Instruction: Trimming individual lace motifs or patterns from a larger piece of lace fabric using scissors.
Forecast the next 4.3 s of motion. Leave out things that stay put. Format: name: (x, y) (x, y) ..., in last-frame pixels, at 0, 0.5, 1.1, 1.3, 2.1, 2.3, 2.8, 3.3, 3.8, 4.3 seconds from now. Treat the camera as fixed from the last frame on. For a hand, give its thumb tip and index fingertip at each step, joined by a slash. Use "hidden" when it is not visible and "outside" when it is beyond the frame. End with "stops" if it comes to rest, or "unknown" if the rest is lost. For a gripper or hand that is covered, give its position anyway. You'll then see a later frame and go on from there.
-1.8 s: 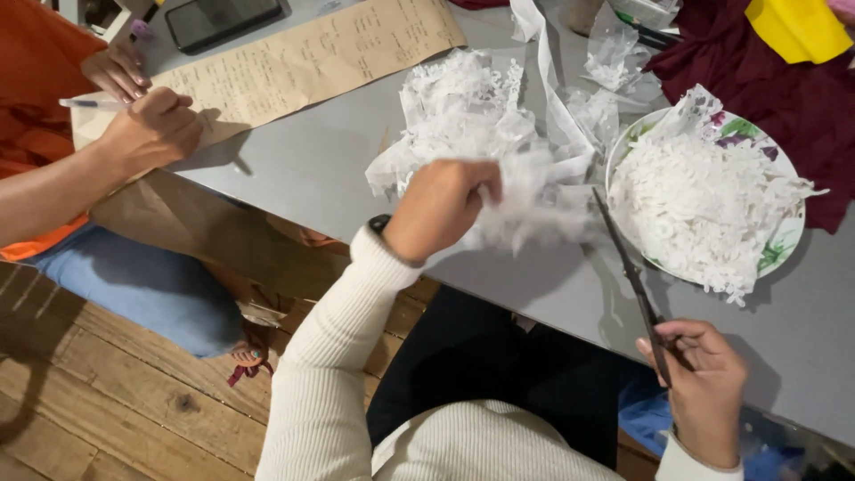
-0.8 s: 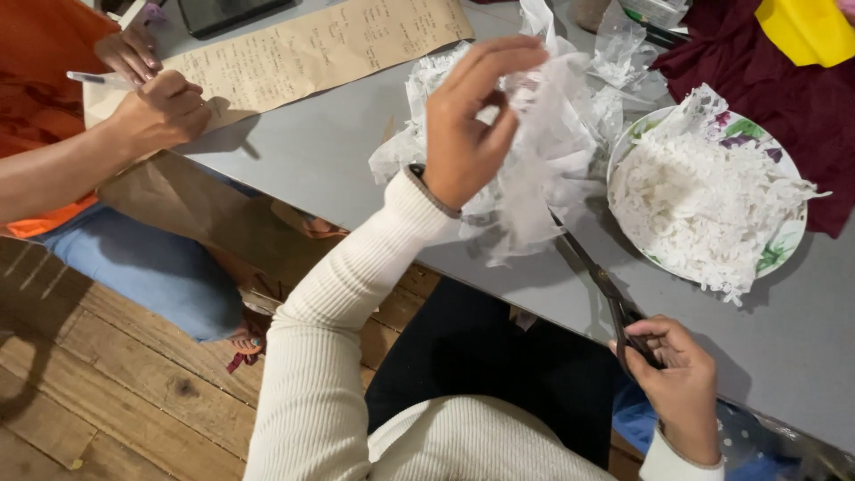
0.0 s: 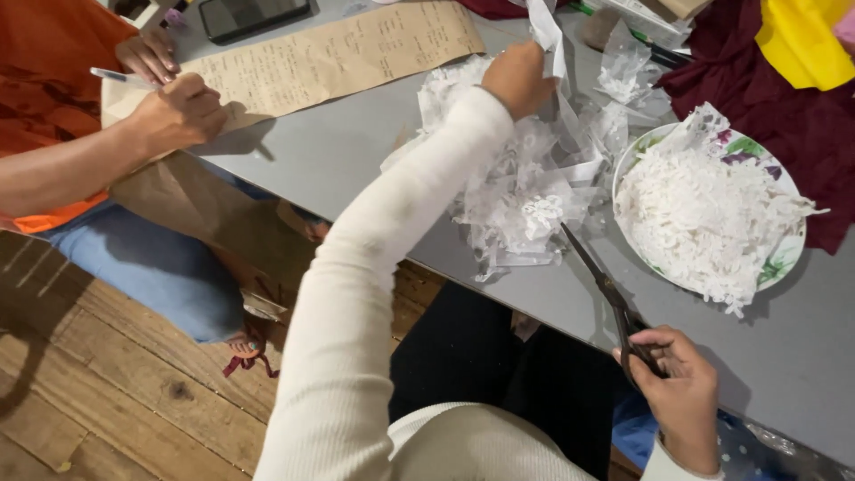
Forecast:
large dark metal scissors: (613, 297) (611, 296) (611, 303) (609, 304) (619, 298) (620, 295) (649, 327) (552, 311) (575, 310) (570, 319)
large piece of white lace fabric: (448, 91) (517, 91) (528, 103) (511, 98) (489, 135) (491, 136) (492, 152) (506, 162) (493, 180) (474, 177)
left hand: (553, 78)/(536, 76) (542, 30)/(528, 35) (537, 22)/(542, 23) outside (440, 148)/(442, 142) (455, 155)/(456, 158) (450, 190)/(507, 126) (510, 225)/(483, 197) (436, 224)/(430, 186) (473, 210)/(432, 160)
right hand: (622, 354)/(632, 343) (620, 355)/(631, 344) (618, 356)/(629, 346) (620, 359)/(628, 349) (630, 357)/(653, 347) (632, 358)/(660, 347) (612, 410)/(614, 346) (576, 372)/(525, 337) (572, 345)/(554, 331) (575, 356)/(553, 338)

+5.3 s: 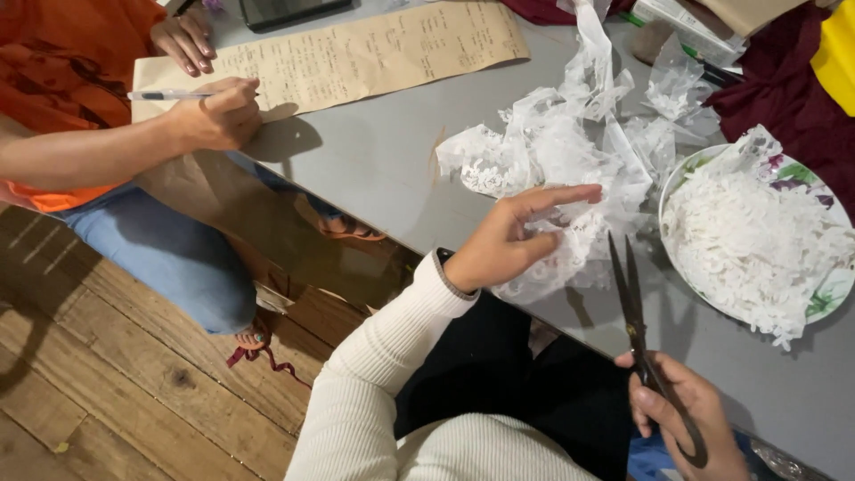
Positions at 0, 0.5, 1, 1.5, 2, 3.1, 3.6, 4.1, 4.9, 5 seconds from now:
large dark metal scissors: (636, 334) (649, 341) (643, 333) (641, 336) (650, 342) (698, 300) (677, 305) (665, 306) stops
large piece of white lace fabric: (554, 163) (561, 169) (565, 162) (568, 160) (565, 164) (561, 150) (566, 155) stops
left hand: (564, 233)/(596, 192) (591, 262)/(629, 216) (599, 272)/(638, 211) (602, 270)/(640, 208) (599, 277)/(644, 217) (601, 217)/(631, 192) (605, 244)/(632, 201) (604, 239)/(628, 192) (612, 238)/(625, 190) (612, 237)/(624, 191)
right hand: (635, 378)/(619, 360) (645, 385)/(633, 362) (640, 383)/(626, 358) (639, 384)/(627, 365) (648, 397)/(642, 373) (686, 366)/(726, 323) (662, 373)/(698, 320) (638, 365)/(687, 320) (634, 375)/(672, 324) (637, 374)/(677, 324)

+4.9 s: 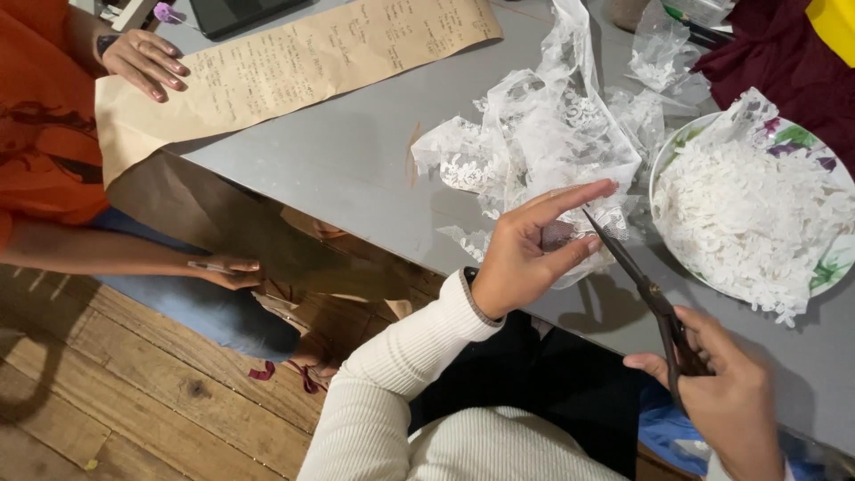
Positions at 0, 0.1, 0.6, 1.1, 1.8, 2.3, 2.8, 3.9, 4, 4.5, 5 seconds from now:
large dark metal scissors: (657, 299) (659, 299) (665, 286) (637, 282) (646, 283) (657, 293) (677, 299) (673, 299) stops
left hand: (596, 237)/(605, 186) (596, 237)/(604, 188) (593, 217)/(585, 180) (596, 220)/(578, 182) (601, 220)/(593, 178) (611, 222)/(608, 174) (613, 231)/(622, 179) (620, 242)/(640, 179) (619, 243)/(642, 181) (623, 244)/(647, 180) (629, 237)/(645, 169)
right hand: (634, 368)/(671, 314) (637, 368)/(675, 313) (634, 351)/(685, 301) (606, 338)/(638, 299) (626, 352)/(638, 301) (653, 353)/(640, 315) (680, 368)/(676, 328) (670, 366)/(663, 323) stops

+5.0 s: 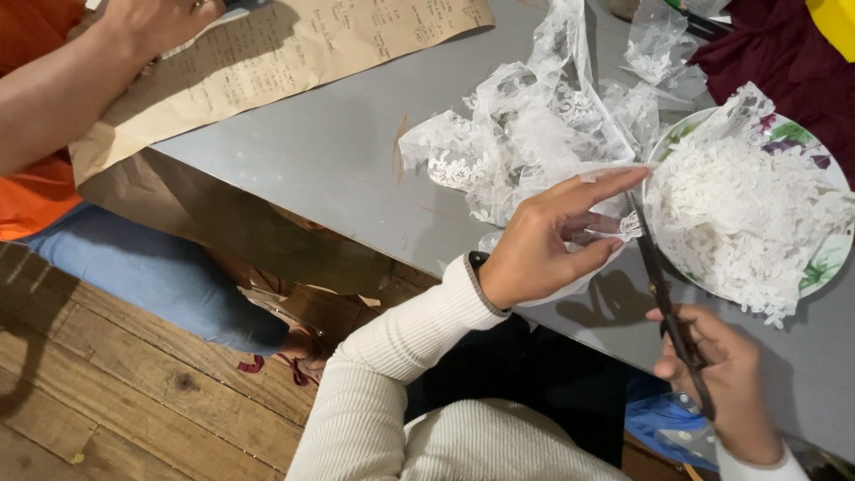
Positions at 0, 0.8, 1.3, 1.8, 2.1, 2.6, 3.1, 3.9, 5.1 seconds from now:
large dark metal scissors: (661, 294) (635, 286) (641, 291) (669, 302) (696, 302) (687, 300) (687, 301) (691, 303) (684, 288)
large piece of white lace fabric: (537, 142) (536, 140) (536, 143) (539, 139) (542, 124) (541, 131) (538, 132) (537, 133) (572, 155)
left hand: (620, 241)/(638, 171) (616, 220)/(615, 172) (617, 221)/(625, 171) (623, 230)/(658, 175) (615, 234)/(691, 173) (593, 255)/(689, 216) (592, 261)/(696, 219) (594, 264)/(696, 221) (552, 170)/(561, 109)
right hand: (654, 370)/(652, 321) (616, 353)/(619, 312) (623, 360)/(626, 320) (674, 372)/(667, 333) (716, 343)/(686, 331) (701, 365)/(685, 328) (703, 373)/(689, 326) (706, 375)/(690, 326) (694, 345)/(660, 323)

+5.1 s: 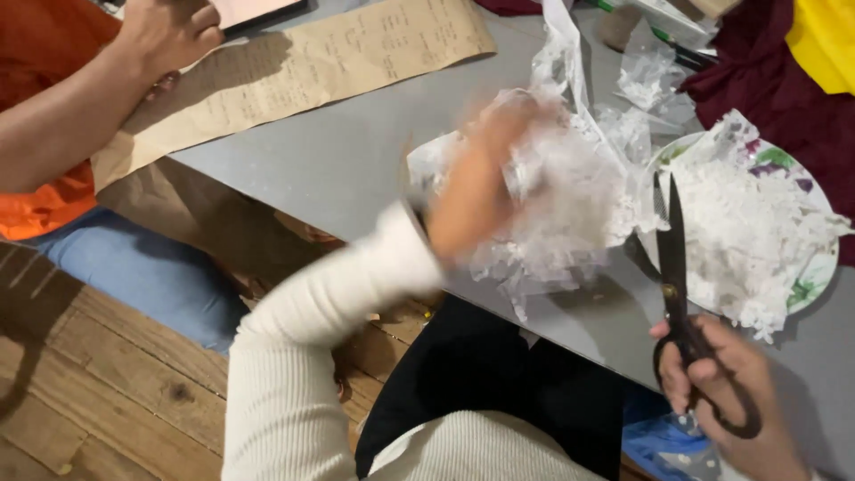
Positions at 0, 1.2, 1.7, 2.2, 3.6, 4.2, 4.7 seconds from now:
large dark metal scissors: (675, 297) (620, 302) (623, 305) (626, 310) (678, 314) (687, 309) (682, 295)
large piece of white lace fabric: (568, 167) (526, 174) (515, 176) (517, 175) (526, 174) (528, 169) (537, 167)
left hand: (549, 181)/(557, 125) (574, 242)/(552, 216) (569, 244)/(553, 271) (571, 250)/(558, 275) (583, 251)/(516, 266) (572, 232)/(578, 197) (577, 232)/(558, 188)
right hand: (685, 350)/(653, 331) (611, 357)/(607, 333) (633, 372)/(613, 335) (620, 373)/(620, 338) (685, 397)/(686, 335) (681, 379)/(719, 331) (664, 360)/(707, 315)

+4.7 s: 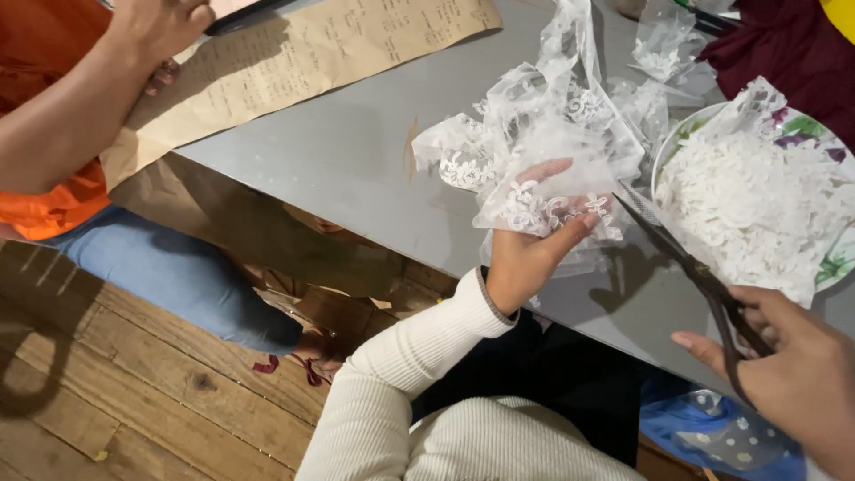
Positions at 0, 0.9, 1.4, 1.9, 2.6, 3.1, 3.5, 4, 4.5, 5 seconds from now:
large dark metal scissors: (703, 278) (656, 299) (634, 299) (638, 301) (630, 290) (641, 290) (657, 297) (666, 306) (660, 305) (651, 308)
large piece of white lace fabric: (548, 150) (544, 157) (542, 158) (541, 162) (541, 163) (538, 163) (536, 166) stops
left hand: (591, 217)/(571, 171) (573, 213)/(562, 180) (578, 216)/(553, 193) (581, 231)/(555, 195) (591, 233)/(584, 215) (603, 242)/(566, 186) (611, 248)/(579, 186) (612, 257)/(580, 185) stops
right hand: (684, 345)/(729, 298) (623, 358)/(681, 321) (597, 356)/(656, 324) (598, 354)/(662, 325) (580, 347)/(645, 319) (620, 365)/(641, 316) (656, 373)/(653, 324) (662, 380)/(666, 330) (661, 383)/(656, 331) (656, 385)/(643, 337)

